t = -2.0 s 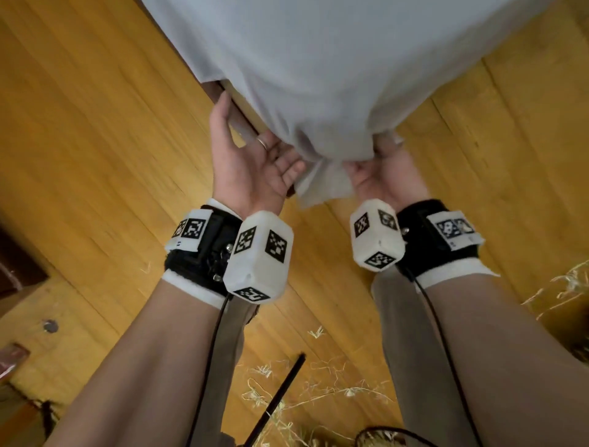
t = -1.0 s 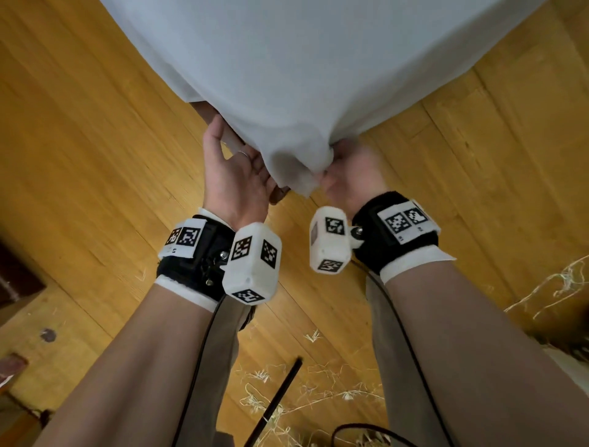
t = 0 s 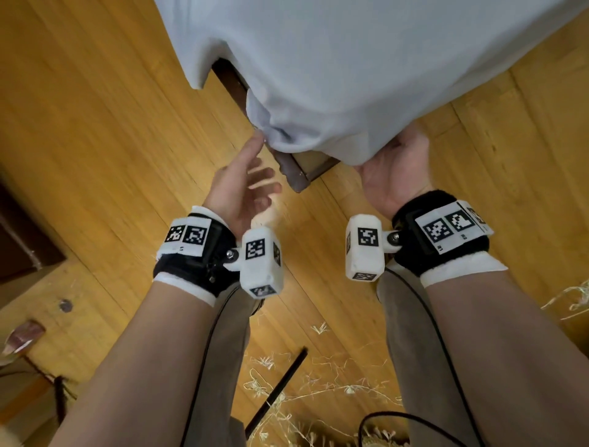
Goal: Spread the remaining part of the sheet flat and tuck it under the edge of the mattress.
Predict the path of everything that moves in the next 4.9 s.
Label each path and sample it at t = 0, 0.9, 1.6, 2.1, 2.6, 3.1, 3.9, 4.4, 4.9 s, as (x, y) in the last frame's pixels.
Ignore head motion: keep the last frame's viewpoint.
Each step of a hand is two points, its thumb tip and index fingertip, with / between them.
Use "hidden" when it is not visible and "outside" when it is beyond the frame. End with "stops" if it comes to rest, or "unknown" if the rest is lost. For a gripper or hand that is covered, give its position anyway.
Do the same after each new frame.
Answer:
light gray bed sheet: (354, 60) (353, 69) (346, 72) (341, 71) outside stops
left hand: (272, 137)/(270, 159) (272, 97)/(303, 115) (261, 106)/(275, 116) (240, 92)/(288, 108) (401, 8)/(333, 105) unknown
right hand: (380, 114)/(362, 109) (367, 136)/(354, 129) (379, 138)/(362, 133) (382, 137)/(364, 133) unknown

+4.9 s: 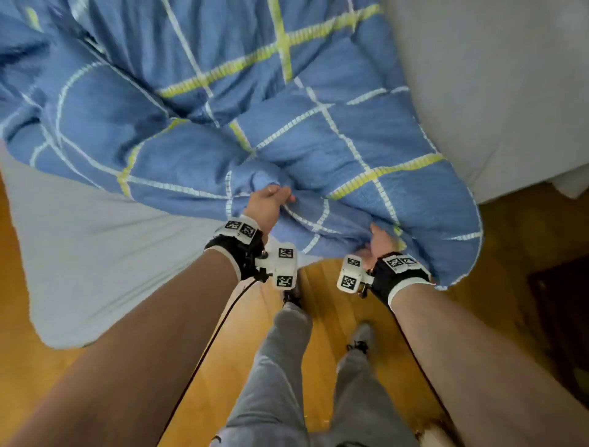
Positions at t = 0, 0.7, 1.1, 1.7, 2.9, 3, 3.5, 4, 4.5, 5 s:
light gray bed sheet: (488, 101) (488, 101) (488, 101) (488, 101) (479, 17) (463, 27) (440, 43) (433, 29) (426, 32) (442, 62)
blue checked quilt: (248, 129) (171, 1) (200, 28) (298, 106) stops
left hand: (288, 194)/(293, 203) outside (419, 33)/(367, 40) outside/(577, 101) (588, 25)/(580, 15) (568, 39)/(558, 20) (554, 49)/(549, 18) (535, 15)/outside (529, 29)/outside (562, 91)/(566, 46)
right hand: (365, 223)/(359, 231) outside outside outside outside outside (570, 10)/(562, 40) outside outside (585, 75)/outside

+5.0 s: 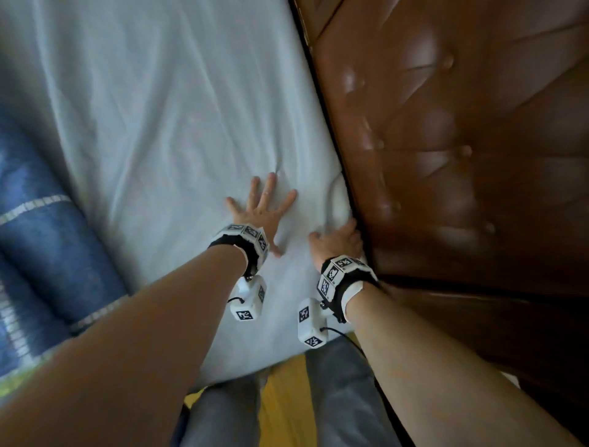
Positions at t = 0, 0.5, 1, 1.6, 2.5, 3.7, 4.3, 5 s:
light gray bed sheet: (189, 157) (229, 204) (228, 253) (247, 264) (255, 276) (254, 273) (254, 279) (166, 64)
left hand: (281, 256)/(292, 189) (339, 332)/(365, 282) (328, 385)/(328, 369) (277, 339)/(288, 330) (290, 351)/(285, 336) (276, 338)/(284, 326) (279, 340)/(282, 338) outside
right hand: (315, 234)/(353, 218) (362, 317)/(356, 329) (390, 353)/(386, 354) (353, 310)/(341, 309) (356, 307)/(332, 294) (325, 317)/(318, 310) (338, 319)/(318, 312) outside/(276, 446)

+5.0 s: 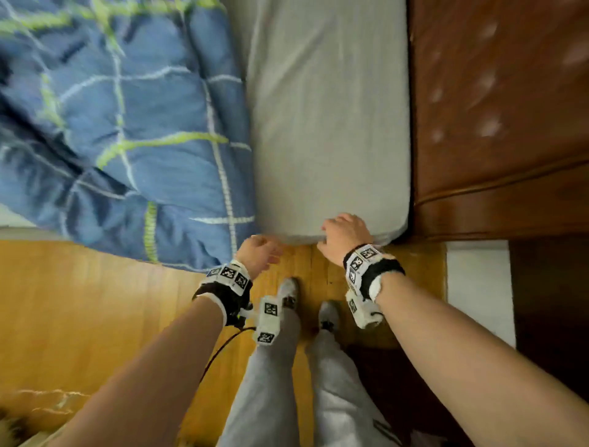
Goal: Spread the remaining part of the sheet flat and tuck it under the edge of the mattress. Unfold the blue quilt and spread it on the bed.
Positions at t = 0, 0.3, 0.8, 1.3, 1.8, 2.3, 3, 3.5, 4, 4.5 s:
blue checked quilt: (133, 124) (133, 124) (39, 70) (41, 59) outside (219, 31) outside outside outside outside
left hand: (280, 245)/(285, 248) (154, 197)/(159, 194) (110, 147)/(97, 140) (113, 107)/(122, 142) outside/(301, 23) (489, 113)/(478, 106) outside outside outside outside
right hand: (320, 240)/(326, 234) (222, 194)/(218, 164) (150, 141)/(195, 96) (142, 114)/(166, 108) (353, 49)/(376, 50) (469, 150)/(478, 170) outside outside outside outside

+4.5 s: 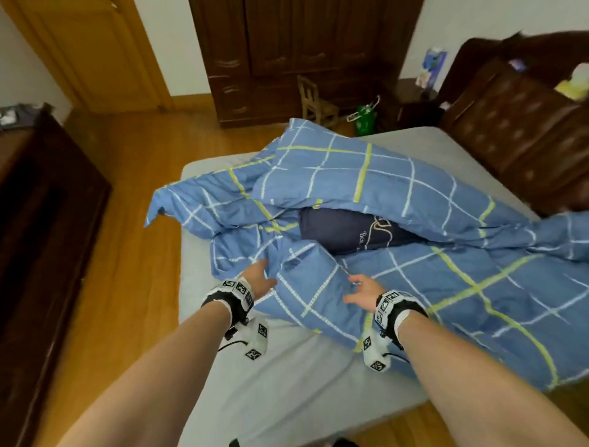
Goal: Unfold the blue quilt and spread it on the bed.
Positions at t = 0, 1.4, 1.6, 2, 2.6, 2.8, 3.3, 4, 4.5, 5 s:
blue checked quilt: (368, 249) (289, 183) (288, 188) (284, 275) (199, 311) (188, 330) (146, 321) (153, 184) (224, 167) (226, 142)
left hand: (276, 283)/(267, 265) (282, 259)/(293, 248) (294, 261)/(296, 263) (254, 418)/(296, 350) outside outside (94, 380)/(127, 367) (74, 163)/(93, 157) (155, 182)/(171, 174) (185, 140)/(196, 138)
right hand: (340, 301)/(349, 281) (307, 252)/(307, 251) (314, 245)/(341, 282) outside/(367, 446) outside outside (112, 442)/outside (110, 182)/(134, 182) (164, 188)/(189, 178) (201, 142)/(206, 146)

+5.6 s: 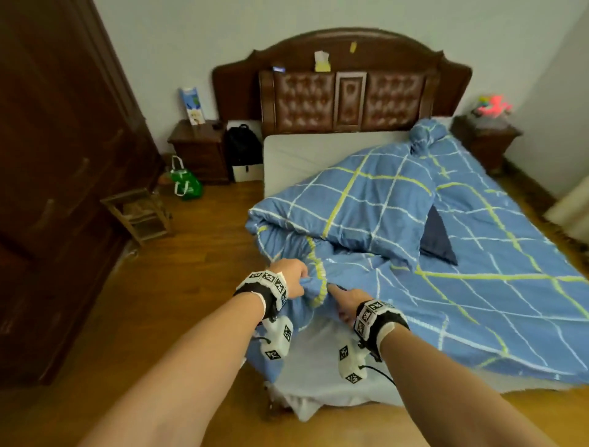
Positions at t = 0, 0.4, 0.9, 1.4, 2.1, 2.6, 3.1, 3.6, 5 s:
blue checked quilt: (405, 235) (364, 237) (298, 221) (286, 264) (381, 261) (381, 261) (381, 257) (385, 230) (316, 134)
left hand: (296, 289)/(301, 286) (301, 283)/(307, 272) (229, 307)/(260, 271) (201, 348)/(210, 346) (205, 212)/(225, 207) (260, 179)/(276, 174) (317, 205)/(329, 205) (330, 165)/(356, 147) (232, 84)/(230, 83)
right hand: (324, 290)/(332, 302) (267, 309)/(287, 297) (279, 314)/(287, 320) (248, 427)/(253, 439) (220, 256)/(225, 261) (289, 205)/(290, 222) (343, 228)/(341, 255) (336, 174)/(340, 181) (239, 97)/(247, 102)

